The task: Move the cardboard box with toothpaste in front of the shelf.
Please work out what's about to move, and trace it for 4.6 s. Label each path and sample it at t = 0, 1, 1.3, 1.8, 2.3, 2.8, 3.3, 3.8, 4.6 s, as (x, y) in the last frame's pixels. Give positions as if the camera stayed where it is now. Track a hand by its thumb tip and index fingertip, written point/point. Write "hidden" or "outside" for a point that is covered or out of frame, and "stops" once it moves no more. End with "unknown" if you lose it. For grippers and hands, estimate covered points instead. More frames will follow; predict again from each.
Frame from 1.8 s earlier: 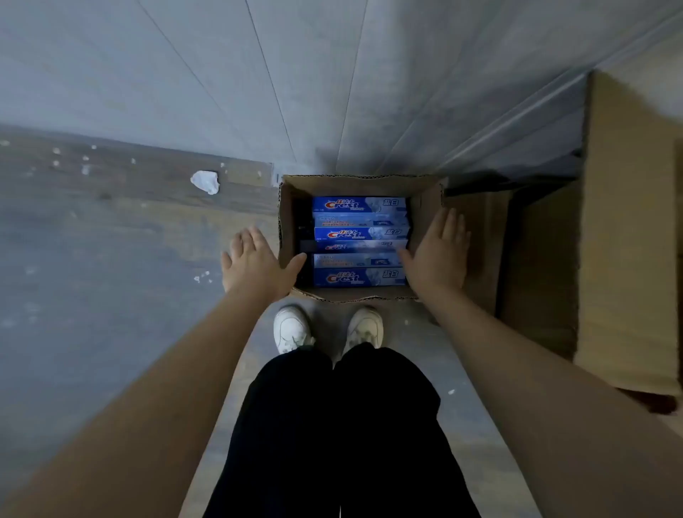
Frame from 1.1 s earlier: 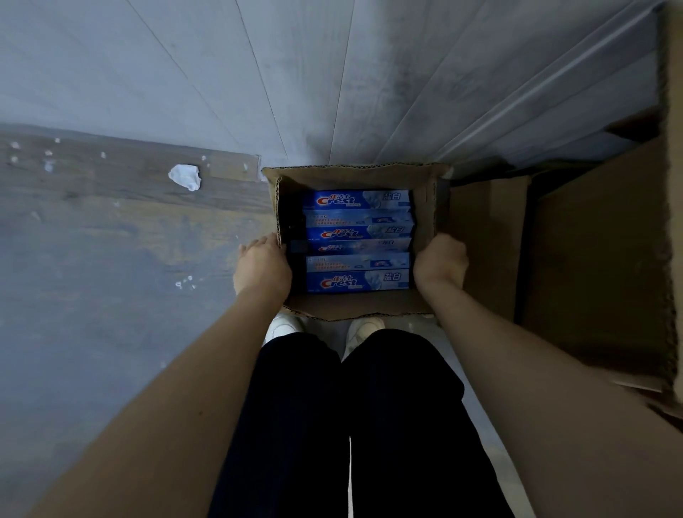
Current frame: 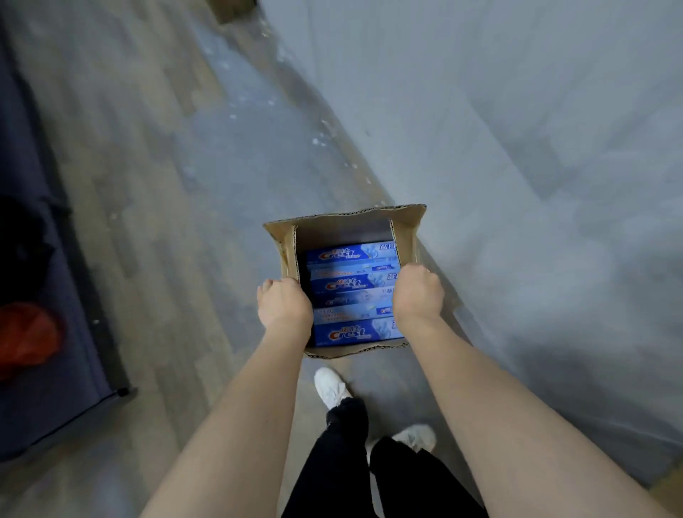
open cardboard box: (348, 282) (154, 107) (99, 56) (3, 59) outside outside outside (33, 190) (46, 204)
blue Crest toothpaste box: (351, 253) (145, 89) (86, 41) outside outside outside outside (19, 201) (34, 215)
blue Crest toothpaste box: (353, 270) (152, 100) (95, 49) outside outside outside outside (24, 194) (31, 206)
blue Crest toothpaste box: (355, 312) (181, 140) (136, 87) (49, 86) outside outside (14, 155) (69, 196) (85, 211)
left hand: (288, 293)/(286, 288) (94, 134)/(99, 140) (41, 88)/(49, 100) outside outside outside outside (37, 217)/(48, 227) (44, 231)/(19, 242)
right hand: (422, 283)/(414, 279) (208, 76)/(208, 87) (143, 16)/(145, 29) (37, 18)/(44, 31) outside outside outside (20, 161)/(27, 166) (28, 176)/(15, 179)

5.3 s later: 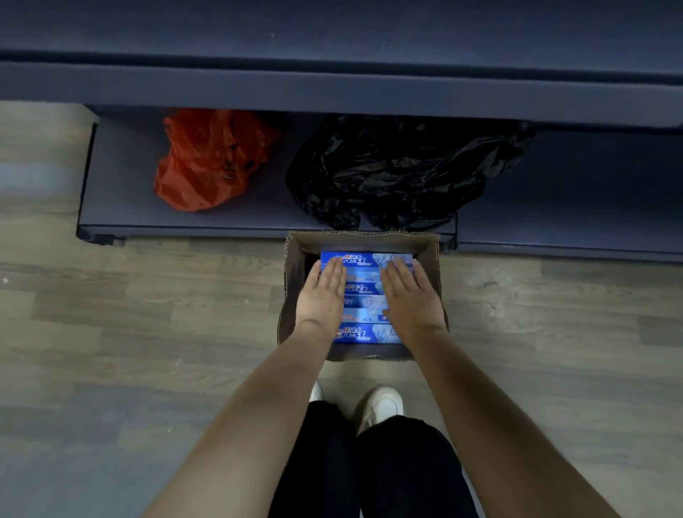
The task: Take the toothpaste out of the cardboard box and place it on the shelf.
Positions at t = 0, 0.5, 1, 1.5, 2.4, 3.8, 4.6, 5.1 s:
blue Crest toothpaste box: (366, 260) (366, 260) (365, 263) (365, 262) (365, 274) hidden hidden hidden
blue Crest toothpaste box: (364, 276) (364, 276) (363, 284) (359, 293) (357, 300) hidden hidden hidden
left hand: (341, 297)/(345, 259) (340, 294)/(347, 269) (347, 295)/(350, 264) (331, 294)/(338, 284) (335, 296)/(339, 284) unknown
right hand: (380, 302)/(382, 258) (378, 289)/(372, 257) (382, 278)/(385, 250) (384, 276)/(382, 246) (382, 282)/(376, 254) unknown

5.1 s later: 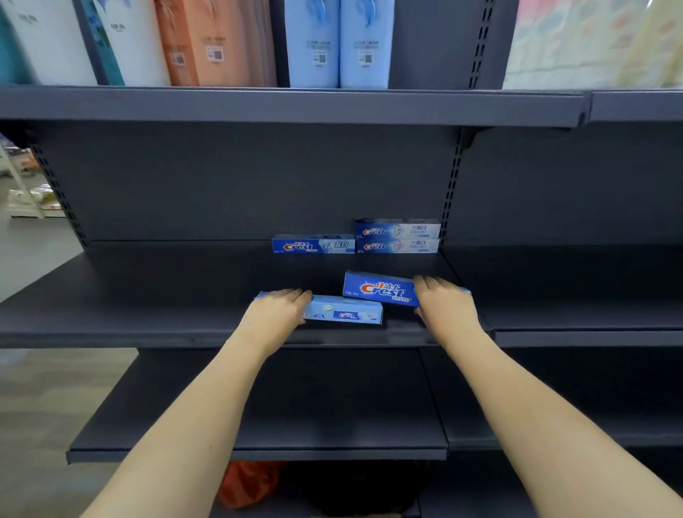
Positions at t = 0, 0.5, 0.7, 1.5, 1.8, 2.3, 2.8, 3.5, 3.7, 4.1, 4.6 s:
blue Crest toothpaste box: (403, 290) (395, 284) (394, 282) (394, 283) (400, 285) (396, 285) (380, 282) (323, 275) (320, 280) (319, 279) (315, 264)
blue Crest toothpaste box: (321, 309) (319, 297) (321, 292) (319, 293) (319, 294) (319, 294) (319, 294) (319, 299) (317, 301) (320, 299) (315, 284)
left hand: (288, 343)/(297, 306) (306, 297)/(311, 270) (308, 294)/(313, 266) (334, 285)/(326, 259) (359, 269)/(348, 251) (337, 270)/(322, 254) (342, 303)/(325, 255) (312, 287)/(302, 236) (303, 290)/(301, 247) (309, 299)/(300, 248) (306, 281)/(297, 235)
right hand: (436, 347)/(425, 314) (402, 298)/(408, 272) (401, 295)/(405, 271) (407, 270)/(407, 263) (439, 258)/(431, 256) (398, 286)/(409, 283) (394, 287)/(393, 274) (334, 271)/(334, 260) (334, 278)/(331, 256) (352, 321)/(342, 273) (345, 273)/(329, 236)

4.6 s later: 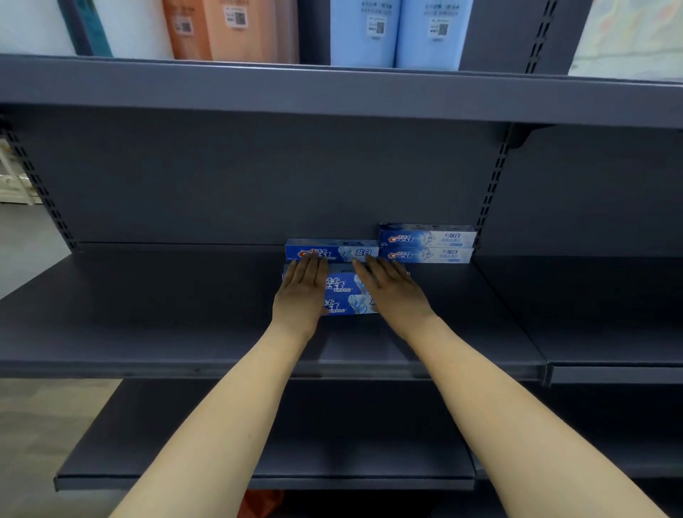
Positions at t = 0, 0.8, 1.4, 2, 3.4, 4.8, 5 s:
blue Crest toothpaste box: (341, 281) (332, 243) (330, 238) stops
blue Crest toothpaste box: (341, 304) (331, 266) (331, 262) (329, 261) (324, 258) stops
left hand: (330, 300)/(319, 246) (319, 258)/(313, 214) (320, 252)/(311, 206) (333, 264)/(320, 228) (388, 337)/(362, 291) outside outside
right hand: (374, 291)/(357, 248) (360, 255)/(343, 218) (358, 251)/(341, 213) (359, 269)/(347, 240) (396, 332)/(407, 308) outside outside

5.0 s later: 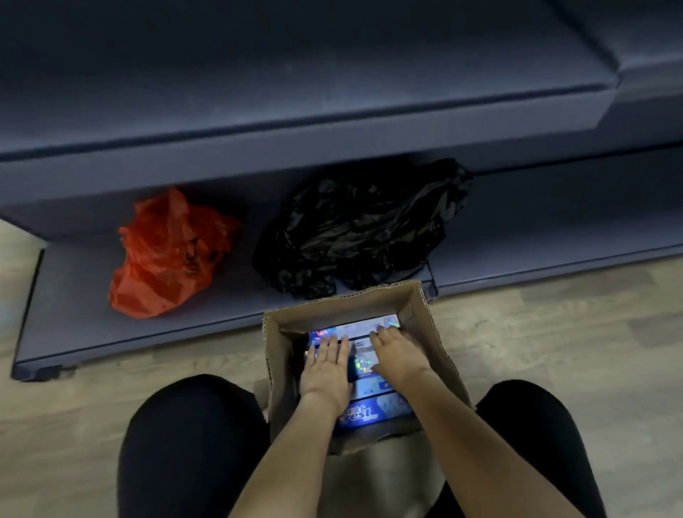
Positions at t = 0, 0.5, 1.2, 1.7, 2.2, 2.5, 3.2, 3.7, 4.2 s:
blue Crest toothpaste box: (365, 387) (364, 389) (358, 375) (354, 369) (410, 424) hidden hidden hidden hidden
blue and white Crest toothpaste box: (354, 329) (354, 333) (355, 339) (368, 338) hidden hidden hidden hidden hidden
left hand: (353, 375)/(343, 329) (355, 400)/(355, 342) (347, 365)/(358, 337) (336, 364)/(347, 335) outside/(298, 505) unknown
right hand: (371, 360)/(371, 324) (381, 356)/(370, 328) (384, 345)/(375, 325) (389, 337)/(379, 314) (621, 289)/(561, 241) unknown

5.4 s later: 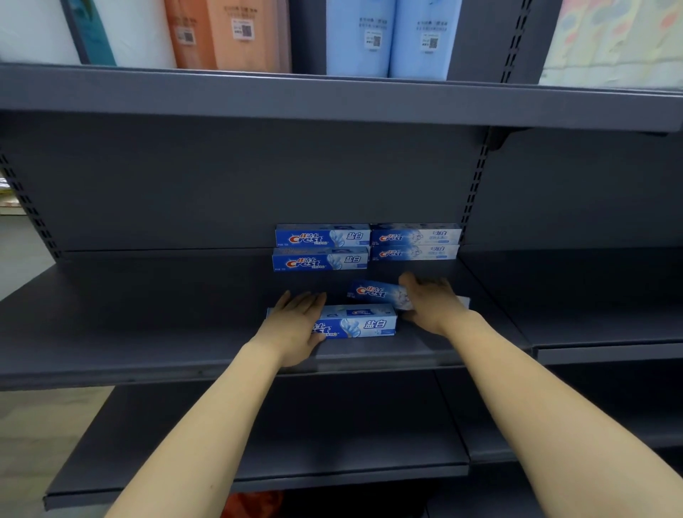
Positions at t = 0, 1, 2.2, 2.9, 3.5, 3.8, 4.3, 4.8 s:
blue Crest toothpaste box: (332, 321) (334, 320) (334, 320) (334, 320) (334, 320) (334, 320) (325, 321) (328, 287)
blue and white Crest toothpaste box: (407, 297) (403, 304) (414, 281) (414, 260) (420, 256) stops
left hand: (325, 327)/(326, 286) (339, 288)/(346, 274) (396, 281)/(393, 279) (415, 266)/(396, 241) (400, 257)/(381, 244) (364, 269)/(354, 270) (311, 334)/(297, 323) (310, 289)/(310, 271)
right hand: (403, 313)/(402, 282) (460, 292)/(443, 269) (454, 283)/(449, 267) (456, 299)/(449, 274) (427, 252)/(425, 236) (369, 266)/(374, 274) (339, 327)/(340, 305) (350, 290)/(349, 270)

